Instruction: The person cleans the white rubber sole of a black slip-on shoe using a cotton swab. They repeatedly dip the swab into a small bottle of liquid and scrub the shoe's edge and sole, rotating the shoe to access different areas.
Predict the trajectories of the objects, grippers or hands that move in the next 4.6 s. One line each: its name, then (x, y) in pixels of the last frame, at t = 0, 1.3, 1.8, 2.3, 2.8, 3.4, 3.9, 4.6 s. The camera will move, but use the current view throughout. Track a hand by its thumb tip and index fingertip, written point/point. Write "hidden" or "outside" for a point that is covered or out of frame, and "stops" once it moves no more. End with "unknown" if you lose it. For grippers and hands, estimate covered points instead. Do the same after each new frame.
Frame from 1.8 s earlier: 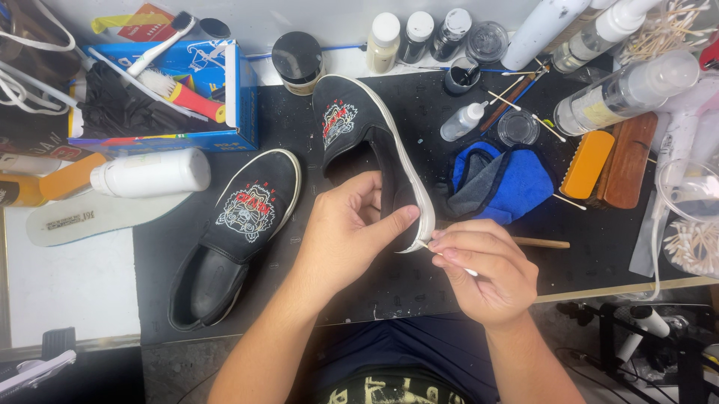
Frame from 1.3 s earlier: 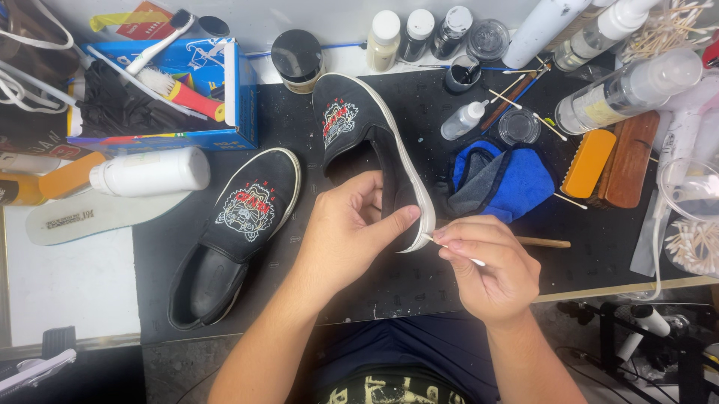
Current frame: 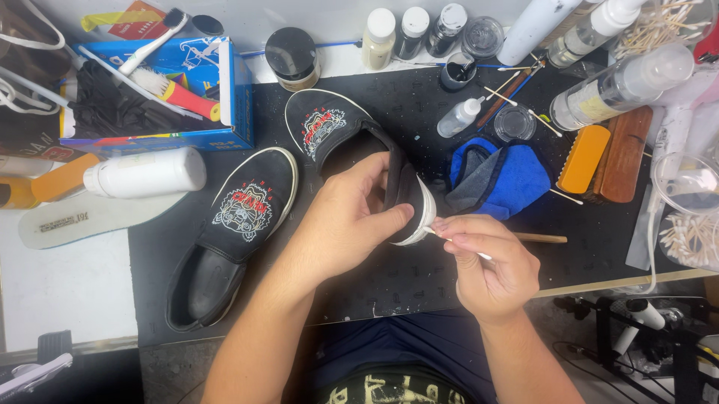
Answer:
cotton swab: (458, 244) (455, 240) (455, 243) (451, 248) (452, 249) (450, 249) (444, 252) (450, 250)
right hand: (452, 237)/(462, 234) (444, 231)/(457, 231) (442, 236)/(456, 233) (443, 239)/(453, 236) (440, 242)/(456, 238) (436, 242)/(453, 238) (430, 245)/(446, 240) (437, 244)/(455, 240)

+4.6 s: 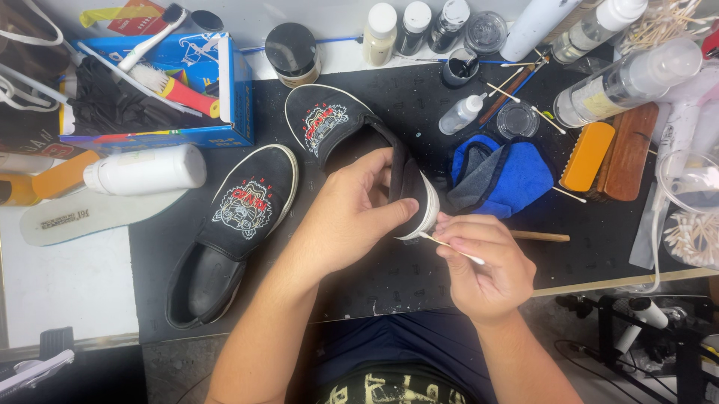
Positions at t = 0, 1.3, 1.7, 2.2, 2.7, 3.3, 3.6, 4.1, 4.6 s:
black slip-on shoe with tiger embroidery: (361, 151) (398, 167) stops
cotton swab: (452, 248) (534, 228) (523, 235) (521, 233) (517, 239) (518, 243) (518, 245) (515, 242) (513, 243)
left hand: (416, 204)/(418, 167) (465, 219)/(429, 209) (465, 186)/(425, 164) (463, 187)/(423, 165) (465, 186)/(425, 163) (470, 186)/(429, 163) (471, 186)/(431, 161) (474, 188)/(436, 160) (475, 188)/(436, 156)
right hand: (438, 242)/(457, 238) (532, 228)/(544, 226) (518, 233)/(540, 231) (511, 230)/(536, 227) (505, 233)/(530, 234) (508, 236)/(534, 234) (507, 236)/(532, 235) (500, 229)/(525, 231) (498, 227)/(523, 231)

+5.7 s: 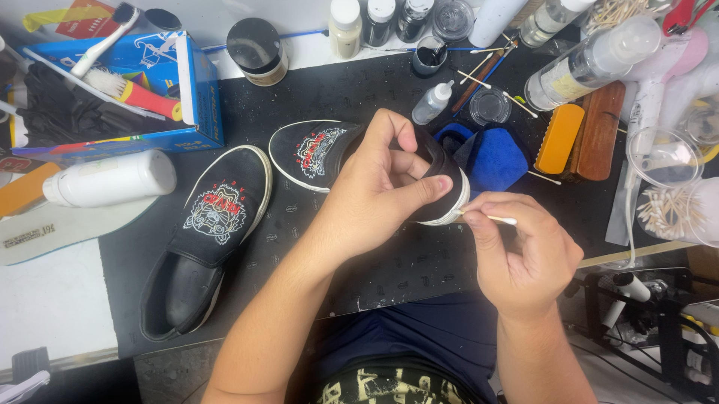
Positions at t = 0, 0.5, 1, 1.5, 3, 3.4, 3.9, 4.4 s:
black slip-on shoe with tiger embroidery: (366, 163) (366, 163) (367, 165) (366, 164) (367, 164) (368, 165) (397, 179) (371, 200)
cotton swab: (485, 217) (482, 210) (479, 215) (493, 213) (481, 209) (489, 227) (521, 184) (510, 190)
left hand: (447, 179)/(405, 150) (448, 183)/(409, 152) (449, 185)/(409, 154) (445, 184)/(405, 153) (449, 187)/(409, 155) (450, 176)/(416, 159) (452, 176)/(445, 105) (432, 201)/(446, 129)
right hand: (470, 205)/(493, 202) (466, 202)/(487, 202) (462, 205)/(484, 206) (484, 207)/(494, 203) (469, 206)/(482, 199) (474, 224)/(490, 220) (523, 182)/(529, 181) (510, 189)/(509, 186)

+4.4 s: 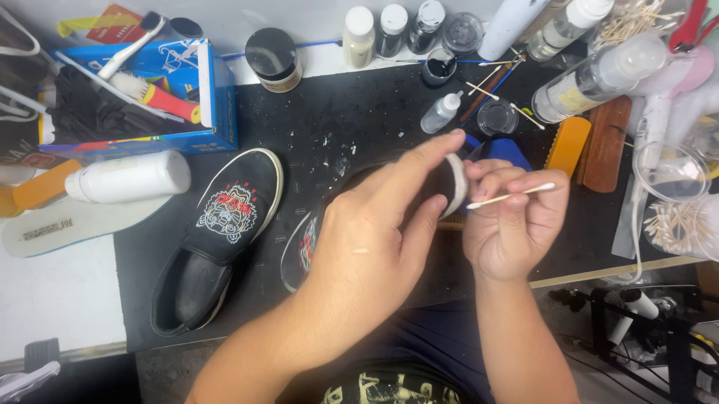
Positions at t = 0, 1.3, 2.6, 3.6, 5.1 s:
black slip-on shoe with tiger embroidery: (376, 202) (361, 218) stops
cotton swab: (511, 195) (455, 193) (455, 198) (443, 220) (439, 217)
left hand: (436, 203)/(451, 135) (398, 201)/(390, 176) (399, 200)/(385, 184) (392, 190)/(382, 181) (392, 190)/(376, 187)
right hand: (512, 195)/(510, 192) (451, 190)/(463, 187) (450, 191)/(463, 188) (434, 211)/(451, 214) (431, 205)/(446, 212)

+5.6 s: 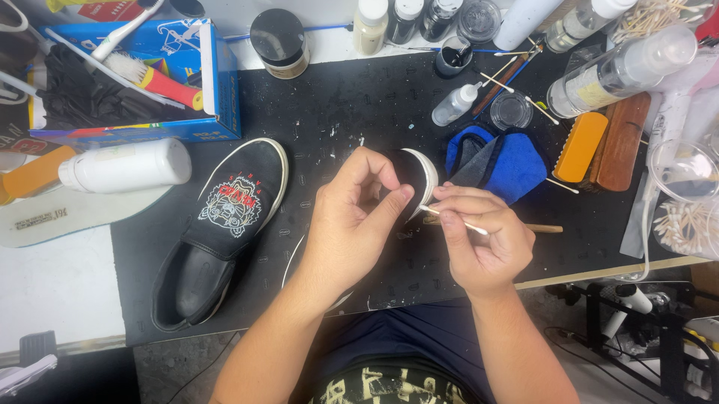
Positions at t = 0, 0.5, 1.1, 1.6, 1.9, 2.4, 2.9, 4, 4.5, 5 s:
black slip-on shoe with tiger embroidery: (375, 213) (375, 213) (372, 213) (371, 213) (371, 214) (372, 211) (371, 213) (359, 241) (362, 242) (348, 215)
cotton swab: (454, 220) (458, 216) (466, 204) (464, 207) (462, 201) (460, 200) (459, 198) (479, 217) (478, 207) (432, 204)
left hand: (409, 190)/(392, 189) (409, 191)/(390, 190) (409, 194)/(390, 196) (413, 195)/(390, 200) (413, 194)/(389, 199) (413, 192)/(389, 199) (413, 191)/(387, 201) (387, 212)/(355, 207) (391, 215)/(361, 207) (376, 154)/(355, 144)
right hand: (448, 205)/(464, 215) (448, 204)/(465, 212) (456, 198)/(477, 199) (451, 197)/(471, 200) (452, 192)/(472, 198) (448, 189)/(469, 198) (450, 188)/(469, 198) (477, 217)/(493, 211) (477, 208)/(488, 207) (438, 199)/(437, 199)

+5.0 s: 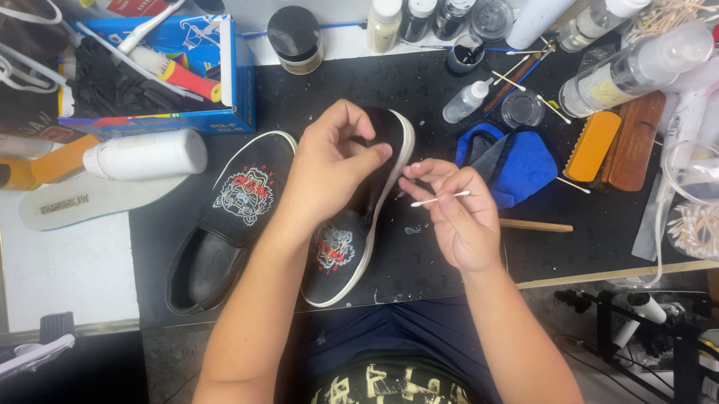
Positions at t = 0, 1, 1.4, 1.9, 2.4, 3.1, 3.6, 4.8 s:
black slip-on shoe with tiger embroidery: (357, 208) (347, 188) (447, 172) (333, 204) (342, 213) (343, 212) (334, 209) (369, 220)
cotton swab: (440, 199) (471, 222) (587, 209) (439, 194) (423, 183) (412, 184) (391, 222) (448, 182)
left hand: (386, 149)/(366, 139) (388, 196)/(388, 170) (375, 134)/(396, 67) (234, 213)/(282, 157) (315, 230)/(319, 186) (277, 226)/(312, 181) (259, 225)/(302, 185) (346, 299)/(343, 263)
right hand: (446, 193)/(445, 194) (474, 230)/(477, 210) (592, 213)/(570, 227) (448, 195)/(435, 199) (422, 189)/(425, 181) (410, 191)/(411, 184) (399, 227)/(399, 219) (428, 189)/(447, 184)

